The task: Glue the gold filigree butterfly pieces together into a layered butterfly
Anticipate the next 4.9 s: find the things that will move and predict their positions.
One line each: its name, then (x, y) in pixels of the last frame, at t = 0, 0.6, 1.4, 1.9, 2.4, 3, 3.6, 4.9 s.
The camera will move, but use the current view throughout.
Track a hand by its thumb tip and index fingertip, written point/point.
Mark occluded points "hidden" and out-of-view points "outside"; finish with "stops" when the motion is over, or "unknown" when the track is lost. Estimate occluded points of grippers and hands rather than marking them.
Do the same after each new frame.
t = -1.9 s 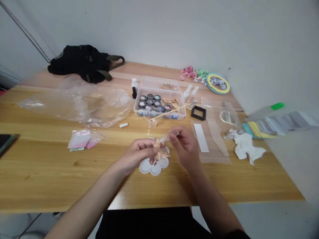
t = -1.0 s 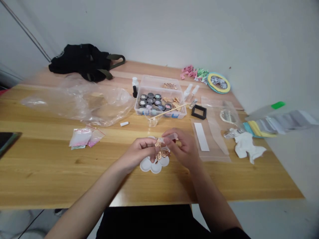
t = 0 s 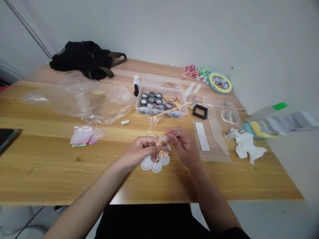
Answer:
right hand: (169, 135)/(166, 138) (167, 136)/(165, 141) (168, 137)/(166, 144) (169, 136)/(168, 142) (168, 136)/(167, 142) (167, 137)/(166, 143) (168, 136)/(168, 142) (170, 130)/(173, 141)

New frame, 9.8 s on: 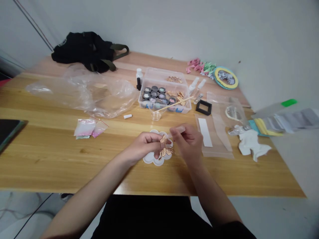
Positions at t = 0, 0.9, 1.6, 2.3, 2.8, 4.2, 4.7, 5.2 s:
gold filigree butterfly: (165, 147) (165, 146) (165, 144) (162, 141) (161, 141) (162, 148) (194, 139) (201, 139)
small translucent glue tube: (176, 132) (177, 132) (177, 126) (179, 126) (180, 125) (199, 114) hidden hidden
left hand: (168, 147)/(170, 149) (167, 146)/(168, 149) (166, 144)/(168, 145) (163, 139)/(166, 136) (163, 138)/(166, 137) (167, 146)/(170, 142) (194, 140)/(197, 150) (205, 137)/(215, 139)
right hand: (170, 128)/(174, 138) (172, 128)/(174, 136) (184, 123)/(177, 123) (176, 128)/(177, 123) (175, 129)/(175, 122) (190, 120)/(184, 119) unknown

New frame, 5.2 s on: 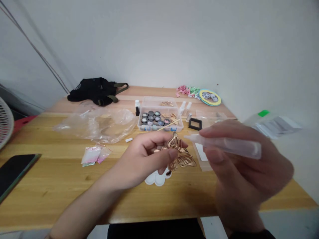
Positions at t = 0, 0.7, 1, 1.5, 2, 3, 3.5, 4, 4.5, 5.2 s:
gold filigree butterfly: (178, 153) (185, 162) (185, 163) (185, 163) (185, 164) (185, 165) (186, 166) (186, 167) (186, 166) (187, 164)
small translucent glue tube: (224, 145) (203, 133) (202, 133) (200, 134) (200, 136) (201, 136) (201, 138) (201, 139) (209, 135) (210, 135)
left hand: (180, 151)/(187, 151) (187, 155)/(193, 159) (189, 158)/(194, 161) (187, 158)/(197, 161) (189, 159)/(196, 161) (188, 160)/(198, 162) (188, 161)/(200, 163) (189, 161)/(199, 165) (190, 164)/(200, 162) (192, 164)/(199, 159)
right hand: (201, 146)/(201, 142) (196, 129)/(193, 143) (194, 129)/(194, 142) (191, 129)/(191, 144) (191, 131)/(194, 148) (187, 133)/(196, 148) (188, 133)/(196, 150) (188, 134)/(196, 150) (206, 130)/(200, 142) (207, 129)/(201, 143)

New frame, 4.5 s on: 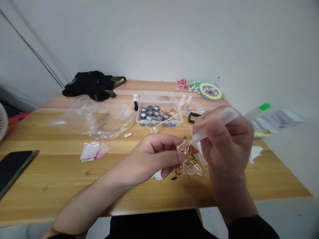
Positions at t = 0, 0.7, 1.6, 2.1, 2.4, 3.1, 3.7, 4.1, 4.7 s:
small translucent glue tube: (212, 127) (215, 127) (209, 130) (211, 128) (209, 129) stops
left hand: (192, 158)/(201, 156) (193, 158)/(201, 153) (194, 156)/(192, 160) (195, 157)/(196, 158) (194, 157)/(197, 156) (189, 154)/(183, 161) (191, 153)/(186, 161) (190, 153)/(187, 161) (192, 156)/(189, 159)
right hand: (210, 122)/(202, 136) (212, 121)/(203, 136) (200, 125)/(199, 142) (203, 124)/(198, 138) (201, 124)/(194, 134) (198, 130)/(194, 139) (199, 127)/(195, 136) (196, 127)/(194, 136) (196, 128)/(193, 135)

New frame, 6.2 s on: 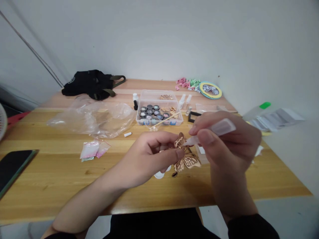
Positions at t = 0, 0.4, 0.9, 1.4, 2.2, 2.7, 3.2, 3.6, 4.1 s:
gold filigree butterfly: (184, 155) (184, 155) (184, 156) (185, 156) (184, 157) (184, 156) (181, 146) (167, 127) (169, 129)
small translucent glue tube: (210, 133) (210, 133) (210, 133) (210, 131) (209, 131) (208, 132) (215, 114) (186, 114) (185, 106)
left hand: (191, 153)/(184, 159) (191, 154)/(184, 159) (189, 154)/(183, 161) (189, 154)/(192, 156) (187, 152)/(194, 153) (189, 154)/(195, 152) (183, 144)/(184, 148) (170, 126)/(163, 106) (168, 122)/(168, 124)
right hand: (196, 130)/(192, 137) (198, 128)/(195, 139) (197, 127)/(194, 138) (196, 127)/(191, 137) (193, 129)/(192, 136) (193, 129)/(194, 138) (213, 101)/(205, 112) (184, 113)/(189, 111) (186, 109)/(190, 104)

